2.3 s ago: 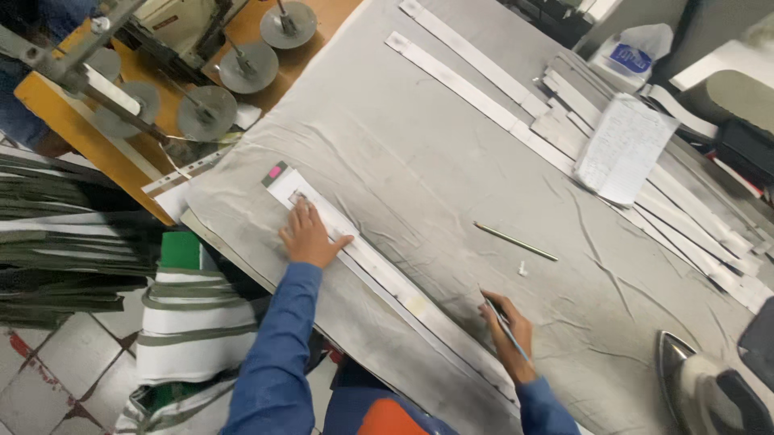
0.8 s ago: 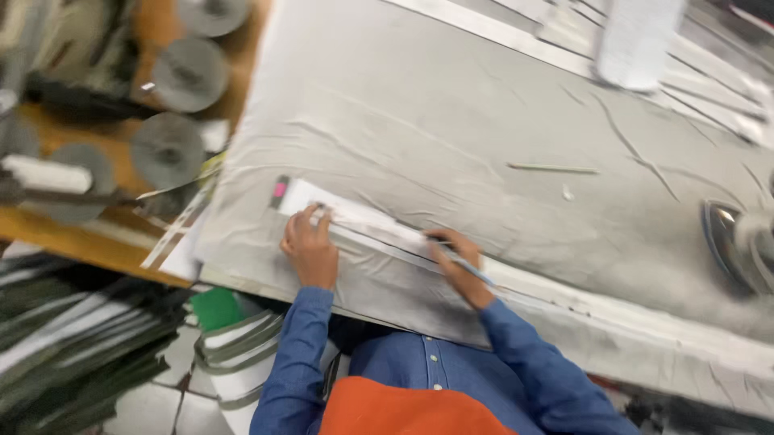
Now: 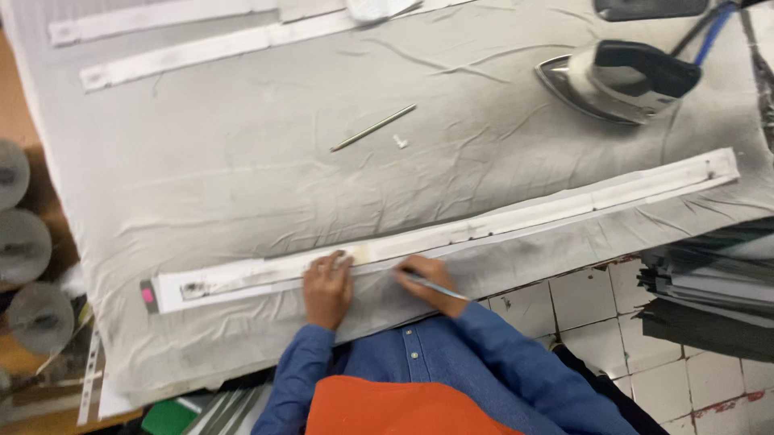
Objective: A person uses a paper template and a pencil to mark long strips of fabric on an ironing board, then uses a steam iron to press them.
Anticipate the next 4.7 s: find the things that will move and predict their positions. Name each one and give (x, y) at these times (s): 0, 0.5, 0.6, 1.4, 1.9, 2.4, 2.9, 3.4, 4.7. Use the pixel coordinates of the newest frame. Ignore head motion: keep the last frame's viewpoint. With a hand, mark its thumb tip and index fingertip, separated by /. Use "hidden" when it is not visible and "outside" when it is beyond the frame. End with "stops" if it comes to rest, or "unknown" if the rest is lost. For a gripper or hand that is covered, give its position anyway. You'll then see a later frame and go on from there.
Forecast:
light blue pencil: (435, 286) (513, 279) (513, 276) (650, 244) (667, 247) outside (767, 207) (768, 193) outside
left hand: (348, 276)/(355, 263) (434, 255)/(450, 238) (434, 256)/(450, 239) (572, 224)/(583, 210) (581, 221)/(590, 207) (605, 212)/(616, 190) (689, 196)/(699, 180) (692, 190)/(707, 175) (705, 191)/(706, 177)
right hand: (400, 277)/(399, 275) (471, 259)/(470, 259) (476, 255)/(476, 254) (611, 223)/(611, 222) (636, 223)/(636, 224) (753, 168)/(757, 170) (736, 184)/(734, 178) (738, 170)/(736, 169) (765, 111)/(757, 104)

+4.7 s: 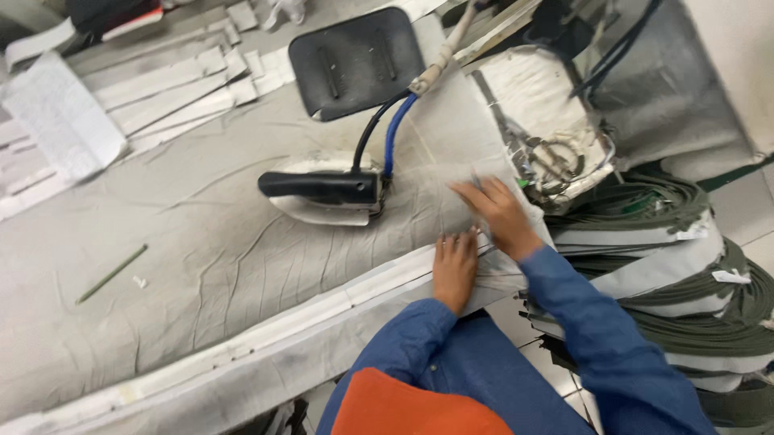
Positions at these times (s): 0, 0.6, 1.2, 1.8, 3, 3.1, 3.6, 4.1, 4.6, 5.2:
light blue pencil: (479, 185) (414, 218) (523, 223) (478, 246) (272, 347) (252, 354) (122, 415) outside outside outside
steam iron with black handle: (324, 193) (420, 208) (520, 208) (477, 221) (296, 308) (277, 314) (162, 368) (38, 426) outside outside
left hand: (473, 263)/(472, 248) (466, 260)/(472, 251) (443, 255)/(451, 245) (396, 284)/(404, 274) (237, 373)/(238, 352) (229, 376)/(228, 358) (135, 417)/(133, 400) outside outside outside
right hand: (456, 203)/(445, 198) (386, 226)/(401, 196) (492, 242)/(496, 214) (453, 271)/(447, 239) (249, 372)/(262, 336) (229, 380)/(244, 345) outside/(121, 403) outside outside outside

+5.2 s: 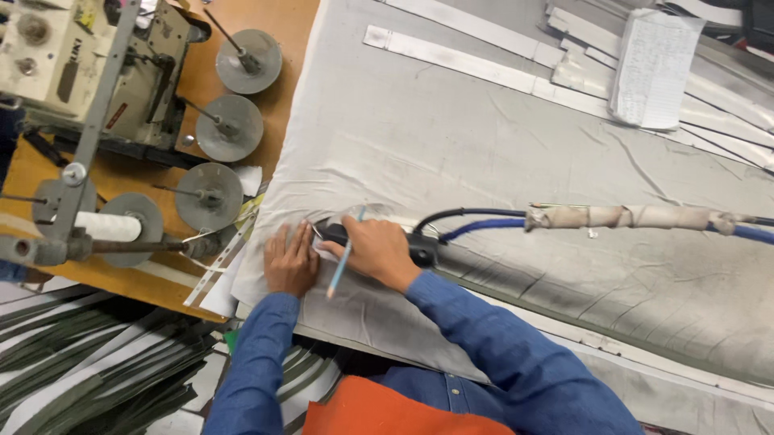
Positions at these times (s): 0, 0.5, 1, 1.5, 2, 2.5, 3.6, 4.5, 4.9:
light blue pencil: (345, 254) (470, 287) outside (416, 300) (398, 295) (622, 377) outside (660, 361) (722, 425)
steam iron with black handle: (375, 242) (499, 286) (765, 282) stops
long white paper template: (595, 342) (595, 342) (595, 342) (595, 342) (595, 342) (595, 342) (595, 342) (583, 371) (599, 291)
white and olive fabric strip: (591, 355) (591, 355) (591, 355) (591, 355) (591, 355) (591, 355) (591, 355) (601, 346) (607, 387)
left hand: (311, 251)/(310, 230) (384, 311)/(389, 300) (519, 318)/(527, 308) (349, 250)/(354, 252) (359, 261)/(365, 263) (536, 342)/(551, 330) (751, 406)/outside (558, 365)/(514, 347) (573, 354)/(554, 345)
right hand: (324, 251)/(349, 237) (461, 290)/(476, 292) outside (399, 297)/(395, 282) (395, 299)/(394, 296) (610, 375)/(598, 365) outside (653, 356)/(650, 349) (685, 420)/(690, 411)

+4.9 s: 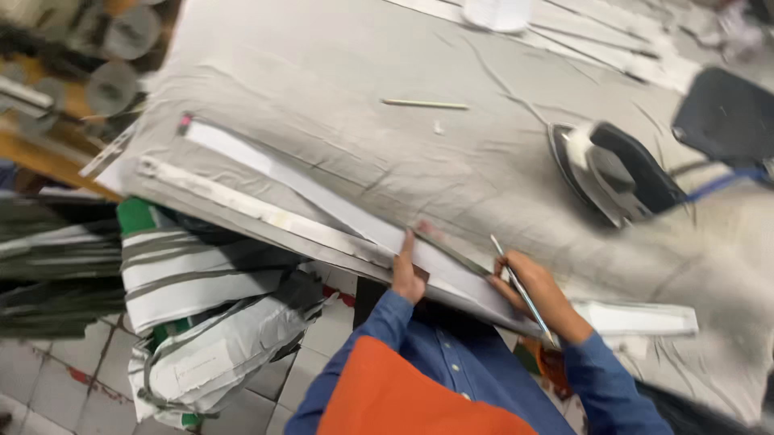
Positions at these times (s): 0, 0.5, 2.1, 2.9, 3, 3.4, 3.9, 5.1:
light blue pencil: (521, 290) (377, 273) (585, 358) (731, 369) (718, 361) (684, 351) (623, 295) (744, 380)
long white paper template: (357, 247) (357, 247) (357, 247) (357, 247) (357, 247) (357, 247) (357, 247) (420, 230)
white and olive fabric strip: (435, 263) (206, 273) hidden hidden hidden hidden hidden hidden
white and olive fabric strip: hidden hidden (291, 265) (467, 260) (462, 257) (410, 249) (429, 262) (430, 242)
left hand: (418, 240)/(417, 243) (119, 257)/(91, 271) (106, 159)/(98, 141) (342, 207)/(328, 204) (338, 212)/(322, 212) (202, 153)/(193, 141) (207, 149)/(187, 140) (385, 241)/(407, 227)
right hand: (491, 286)/(496, 278) (346, 282)/(352, 276) (541, 381)/(535, 344) (721, 350)/(732, 344) (726, 349)/(738, 345) (682, 338)/(686, 329) (614, 289)/(619, 275) (716, 352)/(747, 364)

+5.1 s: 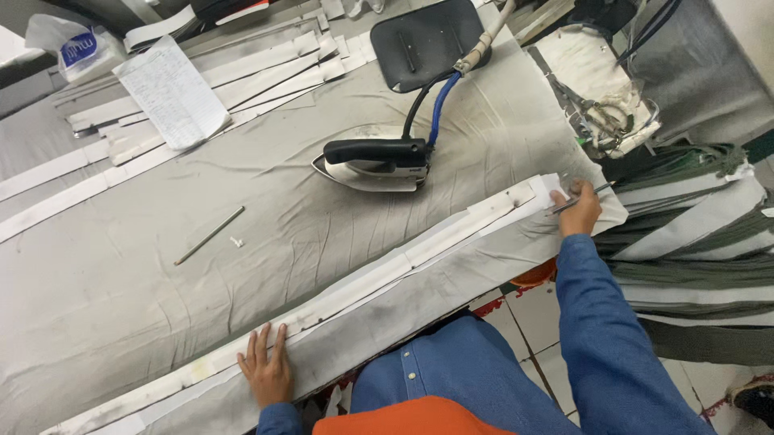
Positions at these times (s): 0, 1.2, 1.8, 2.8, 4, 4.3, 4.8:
light blue pencil: (580, 198) (534, 222) (536, 217) (314, 308) (277, 300) (87, 354) (17, 422)
long white paper template: (302, 318) (316, 308) (317, 308) (313, 309) (291, 315) (310, 313) (310, 313)
left hand: (281, 359)/(285, 333) (296, 336)/(269, 332) (298, 336)/(261, 339) (85, 428)/(76, 431) (130, 390)/(67, 427) (122, 399)/(65, 427) (115, 414)/(65, 429)
right hand: (552, 195)/(573, 186) (527, 218)/(520, 205) (532, 219)/(522, 208) (312, 314)/(297, 316) (259, 305)/(254, 302) (82, 394)/(80, 386) outside/(32, 432)

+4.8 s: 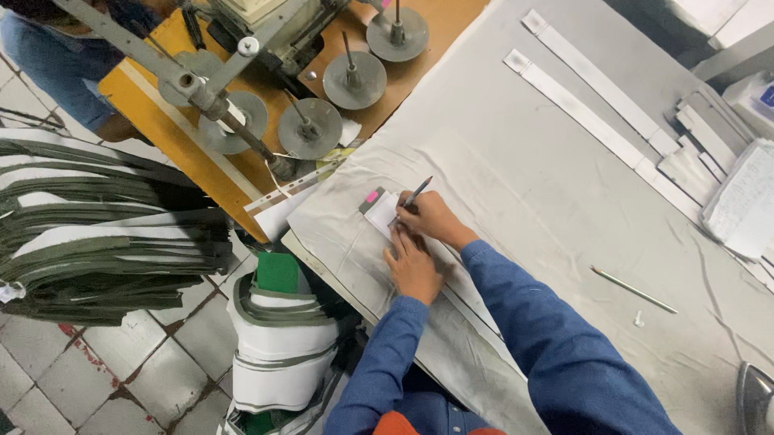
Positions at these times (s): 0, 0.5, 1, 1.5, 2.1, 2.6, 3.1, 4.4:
light blue pencil: (411, 199) (436, 277) (551, 386) outside outside outside outside outside
left hand: (444, 281)/(412, 239) (380, 249)/(394, 227) (478, 334)/(492, 328) (499, 356)/(516, 353) (564, 415)/(592, 423) outside/(590, 432) outside outside
right hand: (398, 215)/(402, 213) (411, 263)/(410, 260) (519, 354)/(518, 351) (564, 417)/(564, 405) outside outside outside outside

